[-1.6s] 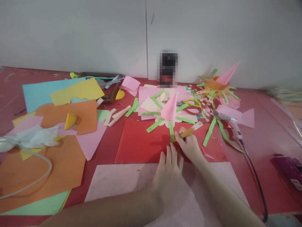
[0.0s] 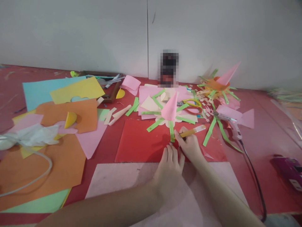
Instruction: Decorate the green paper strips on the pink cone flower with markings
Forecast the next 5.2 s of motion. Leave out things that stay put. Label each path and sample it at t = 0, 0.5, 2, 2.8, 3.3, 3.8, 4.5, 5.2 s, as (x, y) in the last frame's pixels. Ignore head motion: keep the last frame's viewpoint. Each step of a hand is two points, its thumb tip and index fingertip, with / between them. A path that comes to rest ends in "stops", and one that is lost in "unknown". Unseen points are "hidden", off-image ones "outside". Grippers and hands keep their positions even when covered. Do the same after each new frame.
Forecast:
left hand: (178, 164)/(178, 151) (178, 164)/(178, 150) (179, 164)/(178, 150) (177, 164)/(178, 150) (178, 164)/(178, 151) (179, 165)/(178, 151) (175, 158)/(176, 149) (172, 144)/(171, 148)

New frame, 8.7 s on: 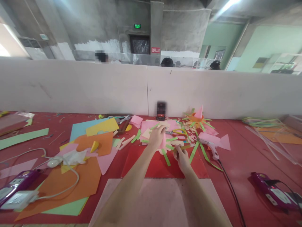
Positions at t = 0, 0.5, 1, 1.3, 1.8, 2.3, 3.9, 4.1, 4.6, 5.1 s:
yellow pen: (185, 147) (184, 146) (181, 146) (180, 146) (180, 145) (180, 145) (180, 145) (180, 145) (185, 148) (182, 148)
white marker with blue end: hidden hidden hidden hidden hidden hidden hidden (128, 117) (133, 120) (139, 125)
left hand: (165, 128)/(168, 128) (143, 120)/(141, 118) unknown
right hand: (176, 145)/(179, 151) (174, 146)/(177, 153) (172, 146)/(175, 153) (172, 147)/(175, 154) (171, 146)/(175, 154) (172, 147)/(174, 154) (171, 146)/(174, 154) (171, 147)/(174, 154) (175, 144)/(176, 149) (187, 148)/(184, 138)

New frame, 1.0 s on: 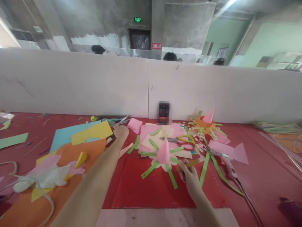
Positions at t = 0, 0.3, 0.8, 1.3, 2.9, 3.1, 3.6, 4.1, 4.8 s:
yellow pen: (192, 163) (191, 163) (191, 163) (191, 162) (190, 163) (191, 162) (198, 167) (192, 163) (198, 167)
white marker with blue end: hidden hidden hidden hidden hidden (125, 120) (130, 125) (138, 134) (179, 172)
right hand: (180, 161)/(183, 170) (179, 162)/(183, 171) (179, 162)/(183, 171) (179, 162)/(182, 171) (178, 162)/(182, 170) (178, 162)/(182, 171) (184, 160)/(185, 164) (198, 162)/(193, 149) (177, 168)/(170, 173)

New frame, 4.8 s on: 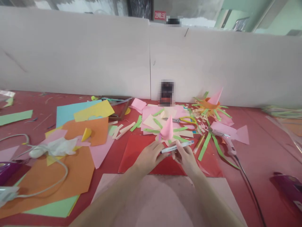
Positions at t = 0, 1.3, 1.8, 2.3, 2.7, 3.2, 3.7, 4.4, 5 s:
white marker with blue end: (178, 146) (176, 164) (180, 167) (205, 158) (202, 141) (186, 145) (184, 147) (181, 142) (179, 143)
purple pen: (160, 137) (152, 139) (151, 140) (152, 136) (152, 140) (151, 137) stops
small marker cap: (165, 151) (170, 161) (173, 165) (168, 154) (170, 158) (160, 149) (160, 149) (164, 157) (164, 157)
left hand: (168, 154)/(163, 155) (169, 159)/(162, 165) (176, 166)/(166, 169) (167, 153)/(162, 159) (170, 160)/(169, 160) (160, 150)/(160, 152) (160, 150)/(160, 152) (165, 158)/(164, 161) (166, 158)/(166, 160)
right hand: (176, 143)/(170, 147) (172, 162)/(182, 175) (178, 167)/(188, 180) (193, 144)/(184, 139) (190, 135)/(191, 137) (181, 142)/(183, 139) (178, 142)/(180, 141) (171, 138)/(174, 143) (171, 139)/(174, 144)

